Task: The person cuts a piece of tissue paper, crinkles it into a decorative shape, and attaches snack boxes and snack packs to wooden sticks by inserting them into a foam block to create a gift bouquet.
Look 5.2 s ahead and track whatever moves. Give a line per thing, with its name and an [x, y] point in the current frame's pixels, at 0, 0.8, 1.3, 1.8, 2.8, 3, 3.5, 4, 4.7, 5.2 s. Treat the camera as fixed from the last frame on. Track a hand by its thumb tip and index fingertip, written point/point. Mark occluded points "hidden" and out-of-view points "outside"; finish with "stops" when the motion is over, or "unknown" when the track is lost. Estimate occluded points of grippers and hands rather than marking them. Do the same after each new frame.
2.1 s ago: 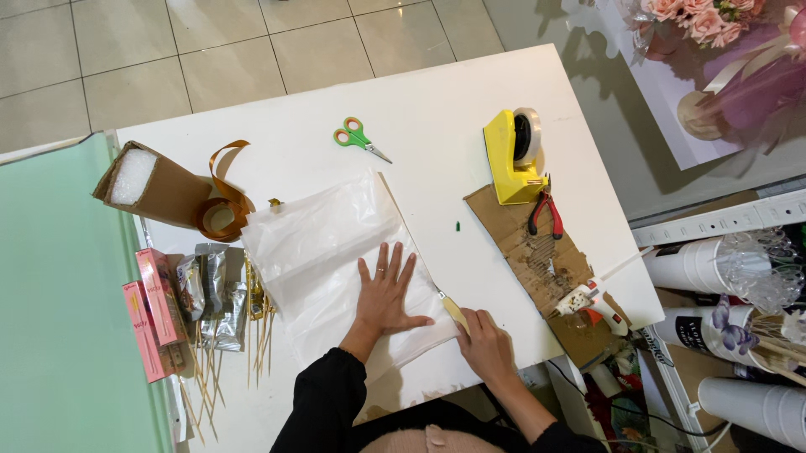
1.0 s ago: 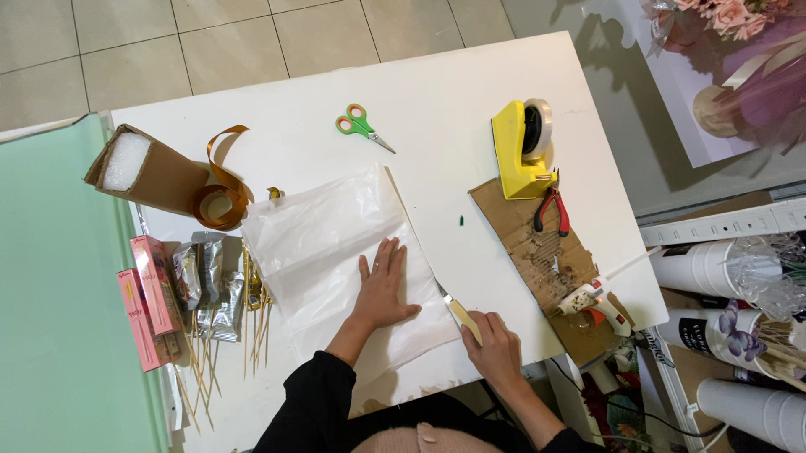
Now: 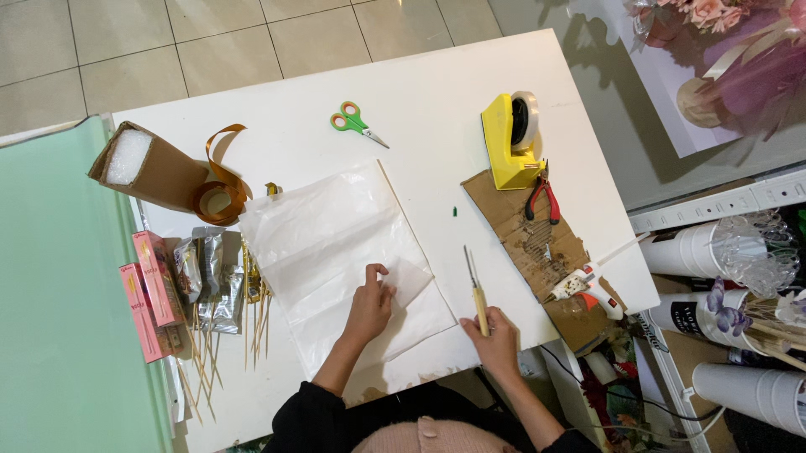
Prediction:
yellow utility knife: [479, 298] [465, 280] [446, 306] [432, 251] [418, 223] [421, 217] [409, 202] [403, 194] [392, 179] [380, 170]
left hand: [390, 291]/[389, 279] [411, 301]/[405, 302] [401, 291]/[400, 291] [414, 268]/[411, 273] [409, 250]/[382, 201] [409, 249]/[381, 200] [409, 245]/[382, 200] [393, 219]/[373, 196] [392, 215]/[365, 177] [391, 217]/[365, 177]
right hand: [461, 319]/[473, 322] [457, 298]/[457, 304] [453, 319]/[456, 310] [438, 265]/[443, 258] [429, 245]/[433, 238] [432, 241]/[435, 234] [421, 225]/[424, 218] [414, 216]/[418, 209] [407, 203]/[411, 196] [397, 194]/[402, 187]

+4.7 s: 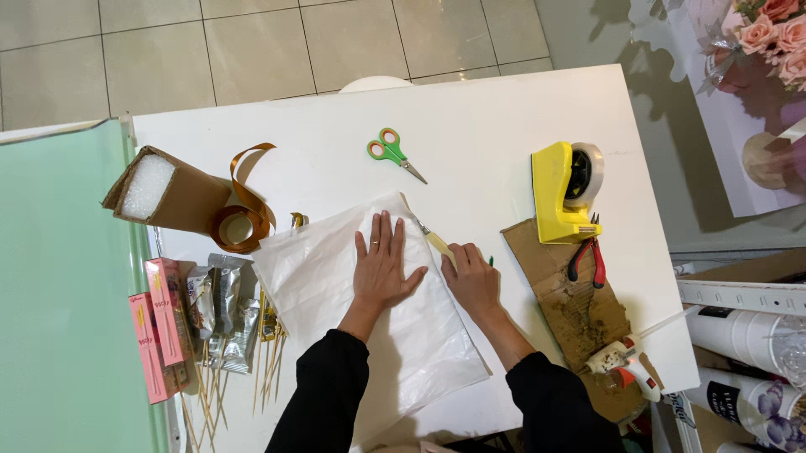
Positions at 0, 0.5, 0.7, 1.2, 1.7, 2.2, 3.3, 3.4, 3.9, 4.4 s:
yellow utility knife: [438, 244] [423, 232] [431, 227] [463, 240] [526, 326] [536, 331] outside stops
stack of white tissue paper: [369, 306] [368, 307] [368, 308] [370, 307] [368, 308] [373, 328] outside outside stops
white tissue paper sheet: hidden hidden hidden hidden hidden hidden [418, 333] [419, 323] [377, 380] [399, 410]
left hand: [427, 269]/[402, 221] [425, 270]/[401, 222] [425, 270]/[401, 222] [426, 270]/[402, 223] [422, 263]/[400, 222] [295, 383]/[286, 373] [374, 373]/[351, 345] [363, 367]/[345, 336] [355, 369]/[358, 351] [393, 384]/[402, 354]
right hand: [444, 256]/[450, 248] [435, 244]/[440, 237] [443, 243]/[450, 236] [463, 257]/[478, 249] [524, 302]/[516, 349] [538, 319]/[536, 323] [448, 391]/[445, 388] [461, 376]/[456, 371] outside [394, 403]/[406, 383]

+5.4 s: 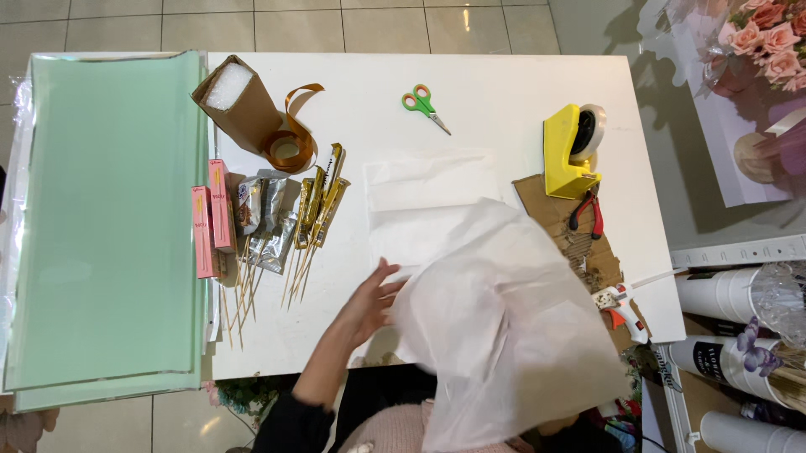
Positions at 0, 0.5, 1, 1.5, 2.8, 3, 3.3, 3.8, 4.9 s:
white tissue paper sheet: [504, 315] [498, 326] [494, 273] [460, 261] [368, 294] [384, 311] [429, 290] [443, 278] [393, 294]
left hand: [394, 266]/[406, 273] [380, 249]/[376, 243] [423, 315]/[425, 299] [413, 286]/[435, 281] [400, 271]/[395, 275] [318, 263]/[320, 261] [288, 266]/[281, 259] [336, 252]/[311, 228] [397, 255]/[393, 274]
right hand: [466, 284]/[466, 280] [493, 306]/[495, 299] [464, 281]/[468, 271] [468, 289]/[475, 276] [429, 331]/[439, 333] [446, 336]/[454, 337] [489, 335]/[496, 334] [491, 335]/[495, 333] [446, 345]/[445, 352]

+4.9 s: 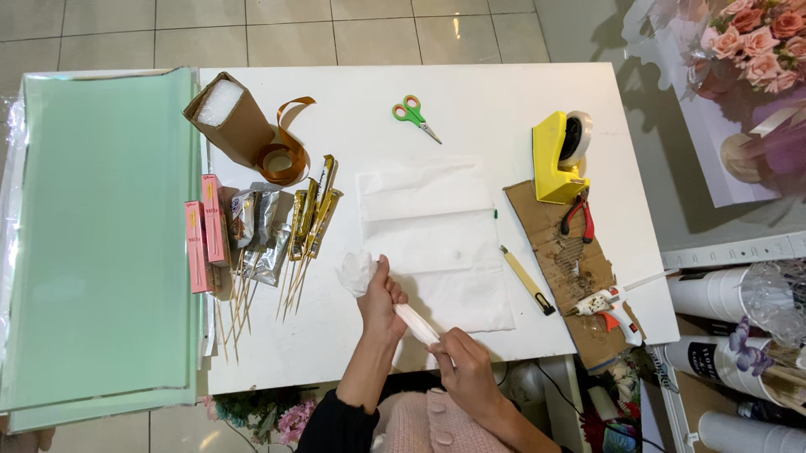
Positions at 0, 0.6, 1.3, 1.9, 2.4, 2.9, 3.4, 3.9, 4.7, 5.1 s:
stack of white tissue paper: [432, 247] [432, 247] [425, 252] [438, 247] [442, 254] [430, 260] [696, 53] [568, 72] [538, 69] [536, 62]
white tissue paper sheet: [384, 296] [412, 243] [336, 239] [325, 230] [347, 186] [346, 178] [244, 237] [223, 271] [225, 298] [239, 293]
left hand: [388, 257]/[384, 276] [297, 265]/[309, 268] [361, 264]/[369, 263] [354, 257]/[364, 257] [371, 229]/[383, 246] [372, 226]/[388, 205] [287, 260]/[309, 275] [269, 289]/[293, 306] [274, 314]/[293, 329] [284, 310]/[302, 325]
right hand: [437, 344]/[436, 351] [452, 309]/[454, 312] [454, 238]/[490, 229] [466, 221]/[499, 165] [496, 263]/[510, 198] [469, 250]/[468, 235] [668, 102]/[667, 98] [565, 78]/[563, 72] [526, 103]/[524, 103] [479, 97]/[500, 68]

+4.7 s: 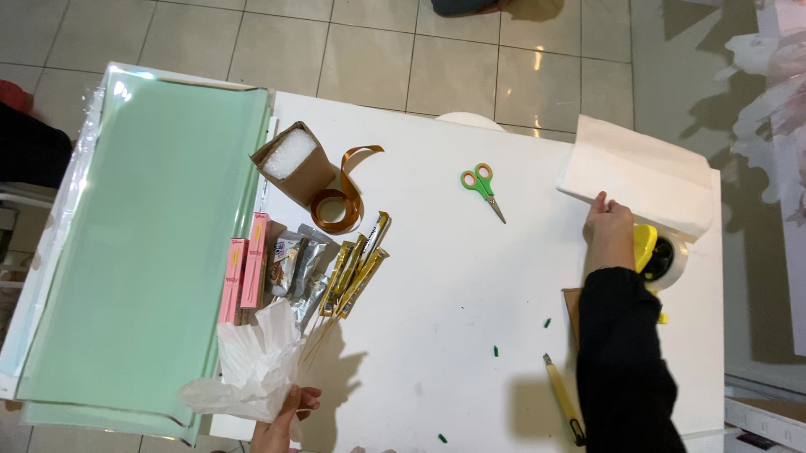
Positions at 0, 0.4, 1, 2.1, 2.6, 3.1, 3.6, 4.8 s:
stack of white tissue paper: [640, 174] [646, 182] [640, 186] [642, 195] stops
white tissue paper sheet: [252, 365] [267, 364] [259, 373] [471, 351] [585, 318] [588, 341] stops
cardboard-wrapped foam block: [296, 164] [296, 164] [296, 164] [296, 164] [300, 163] [399, 321] [430, 386] [427, 392]
left hand: [295, 385]/[311, 403] [307, 385]/[321, 403] [307, 390]/[325, 410] [404, 405]/[394, 383] [306, 187]/[233, 142] [387, 366]/[373, 299] [385, 426]/[385, 362] [261, 302]/[249, 301]
right hand: [614, 203]/[611, 202] [567, 197]/[599, 170] [549, 227]/[585, 202] [472, 387]/[472, 380] [563, 351]/[605, 336] [500, 361]/[542, 332] [424, 431]/[433, 378] [420, 429]/[432, 371]

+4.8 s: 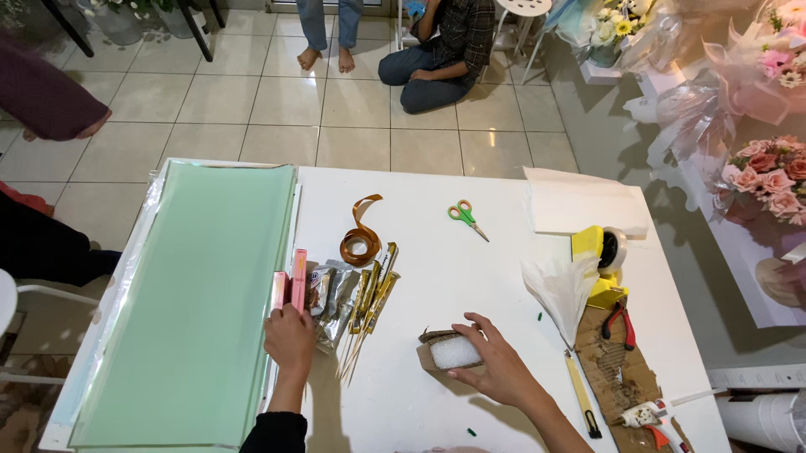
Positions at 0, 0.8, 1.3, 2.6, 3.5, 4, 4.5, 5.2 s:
pink Pocky box: [298, 281] [403, 308] [521, 297] [492, 325] [480, 326] [529, 312] [509, 338] [574, 331]
left hand: [303, 314]/[292, 315] [408, 342]/[423, 331] [437, 331]/[446, 308] [456, 379]/[455, 332] stops
right hand: [450, 375]/[452, 329] [426, 395]/[411, 381] [460, 368]/[456, 366] [465, 346]/[465, 340] [474, 360]/[467, 351] [476, 333]/[484, 351] [473, 345]/[484, 362] [496, 354]/[482, 339]

